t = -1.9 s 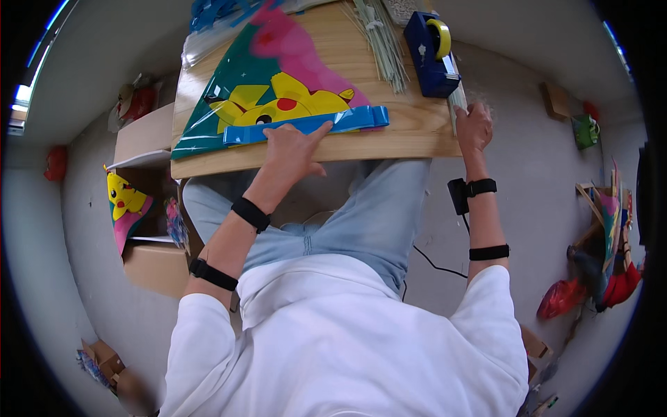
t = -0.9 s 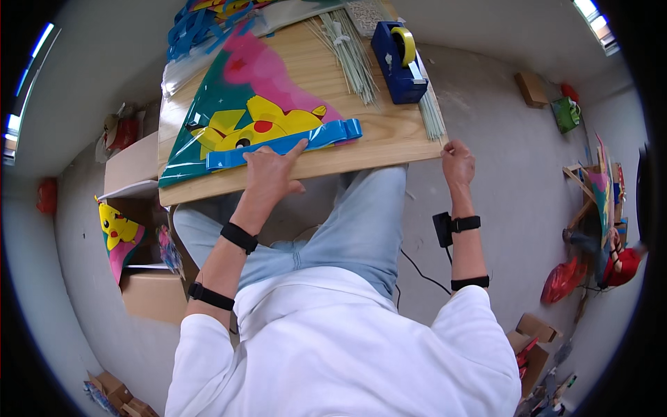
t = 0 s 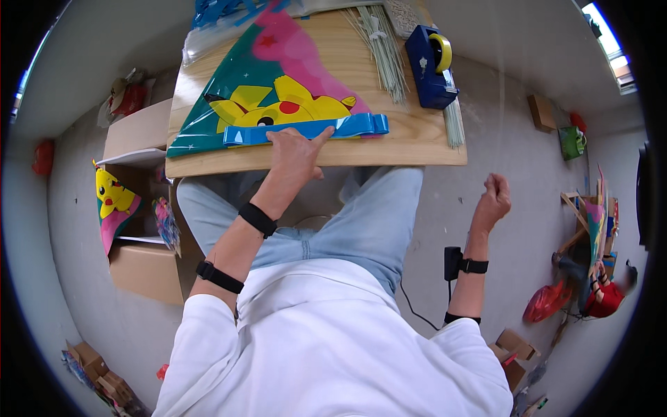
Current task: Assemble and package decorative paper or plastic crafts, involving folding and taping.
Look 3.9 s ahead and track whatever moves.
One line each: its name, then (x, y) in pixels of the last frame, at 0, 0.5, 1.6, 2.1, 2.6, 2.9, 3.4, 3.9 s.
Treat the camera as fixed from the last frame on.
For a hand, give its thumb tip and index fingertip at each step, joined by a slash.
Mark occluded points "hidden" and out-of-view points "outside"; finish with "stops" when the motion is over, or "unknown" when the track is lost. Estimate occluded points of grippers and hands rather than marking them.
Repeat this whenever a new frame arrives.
thin pale kite rod: (501, 125) (290, 127) (281, 129) stops
left hand: (318, 176)/(328, 129) (315, 176)/(328, 130) (317, 180)/(331, 128) (319, 181)/(310, 124) stops
right hand: (490, 179)/(490, 177) (332, 127)/(332, 126) (347, 130)/(343, 126) (347, 132)/(342, 126) (345, 132)/(339, 127) (341, 140)/(335, 126) (342, 130)/(338, 124) (335, 129)/(336, 124)

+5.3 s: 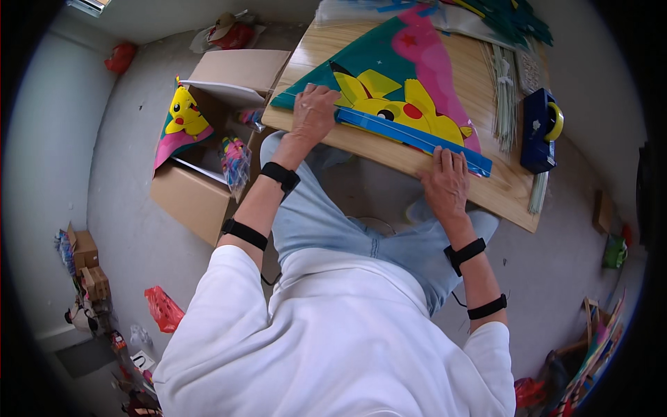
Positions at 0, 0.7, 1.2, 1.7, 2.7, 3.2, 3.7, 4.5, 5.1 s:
thin pale kite rod: (388, 126) (387, 127) (394, 131) (402, 134) (405, 136) (406, 136) (400, 133) (389, 130) (389, 130)
left hand: (337, 109)/(339, 97) (319, 111)/(322, 106) (380, 152)/(384, 130) (384, 157)/(382, 129) (384, 160)/(379, 130) (384, 158)/(379, 129) (385, 162)/(384, 131) (392, 164)/(395, 129) (395, 167)/(400, 133)
right hand: (421, 174)/(441, 147) (422, 174)/(441, 148) (419, 174)/(439, 148) (452, 160)/(469, 146) (544, 174)/(540, 176) (544, 177)/(544, 174) (533, 182)/(530, 184) (411, 137)/(415, 146) (419, 141)/(425, 145)

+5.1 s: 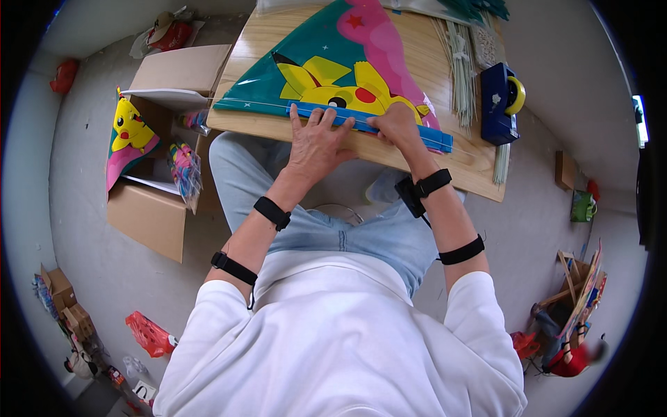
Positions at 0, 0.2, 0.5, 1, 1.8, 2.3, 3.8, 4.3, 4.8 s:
Pikachu plastic kite: (344, 76) (345, 76) (345, 76) (345, 74) (340, 78) (339, 77) (331, 76) (324, 80) (325, 80)
left hand: (353, 154)/(354, 119) (352, 153)/(354, 119) (346, 137)/(353, 118) (338, 119)/(336, 121) (332, 110)/(337, 108) (337, 103)/(340, 100) (308, 141)/(306, 101) (270, 71)/(264, 60) (271, 68)/(265, 61)
right hand: (374, 124)/(380, 127) (380, 121)/(385, 115) (368, 133)/(366, 123) (366, 128)/(366, 126) (371, 111)/(365, 108) (367, 114)/(370, 103) (352, 141)/(367, 104) (340, 151)/(358, 114) (339, 152)/(356, 114)

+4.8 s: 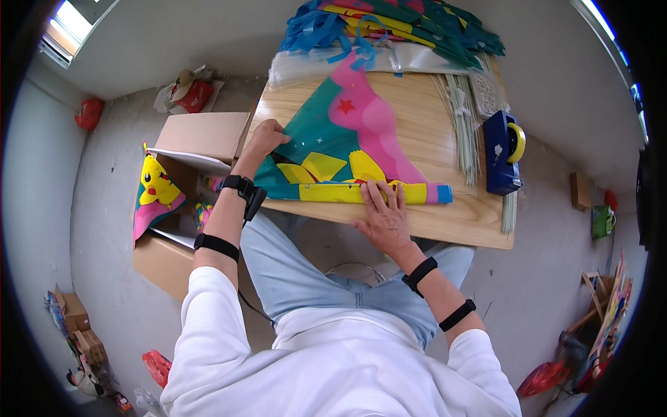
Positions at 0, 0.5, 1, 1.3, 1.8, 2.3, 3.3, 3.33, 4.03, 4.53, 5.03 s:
left hand: (287, 141)/(281, 134) (293, 146)/(283, 135) (286, 143)/(282, 138) (286, 141)/(281, 139) (286, 141)/(277, 142) (319, 172)/(317, 148) (357, 230)/(361, 186) (359, 233)/(364, 188) unknown

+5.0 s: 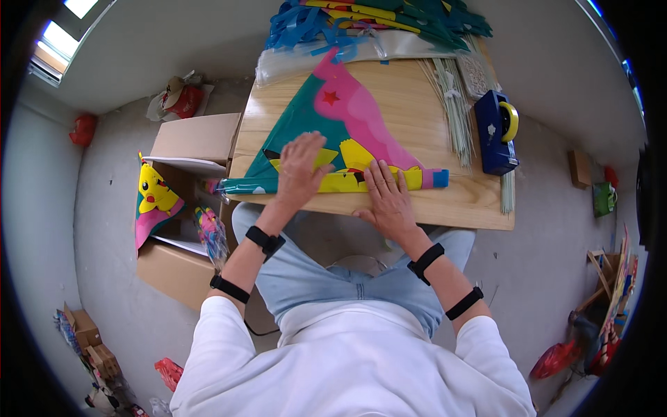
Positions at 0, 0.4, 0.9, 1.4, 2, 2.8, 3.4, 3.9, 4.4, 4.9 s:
Pikachu plastic kite: (328, 141) (330, 146) (328, 143) (326, 143) (338, 157) (338, 159) (339, 160) (338, 160) (334, 159) (348, 165)
left hand: (327, 171)/(321, 139) (287, 130)/(277, 124) (284, 123)/(277, 122) (281, 126)/(276, 127) (304, 165)/(304, 165) (306, 170)/(306, 170) (313, 174)/(308, 172) (304, 183)/(294, 152) (285, 181)/(272, 147) (372, 155)/(372, 121)

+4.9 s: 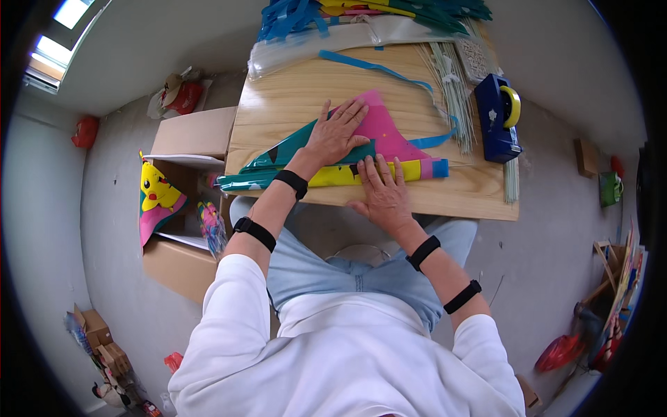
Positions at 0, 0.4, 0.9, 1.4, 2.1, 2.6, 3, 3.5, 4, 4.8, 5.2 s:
Pikachu plastic kite: (344, 154) (352, 152) (332, 147) (331, 152) (342, 146) stops
long blue ribbon: (414, 82) (414, 82) (414, 82) (414, 82) (414, 82) (414, 82) (421, 81) (438, 82) (424, 90) stops
left hand: (369, 143)/(368, 108) (359, 142)/(364, 113) (348, 196)/(340, 160) (302, 185)/(287, 154) (356, 204)/(353, 158) (356, 208)/(354, 158) (356, 208)/(354, 157) (356, 208)/(354, 157) (355, 208)/(354, 157) (313, 198)/(289, 151) (347, 208)/(328, 156)
right hand: (350, 203)/(363, 162) (350, 203)/(364, 162) (352, 203)/(364, 160) (353, 202)/(365, 160) (349, 203)/(362, 161) (429, 144)/(447, 143) (442, 131)/(448, 137) (453, 103)/(454, 101) (373, 173)/(376, 152) (355, 192)/(366, 155) unknown

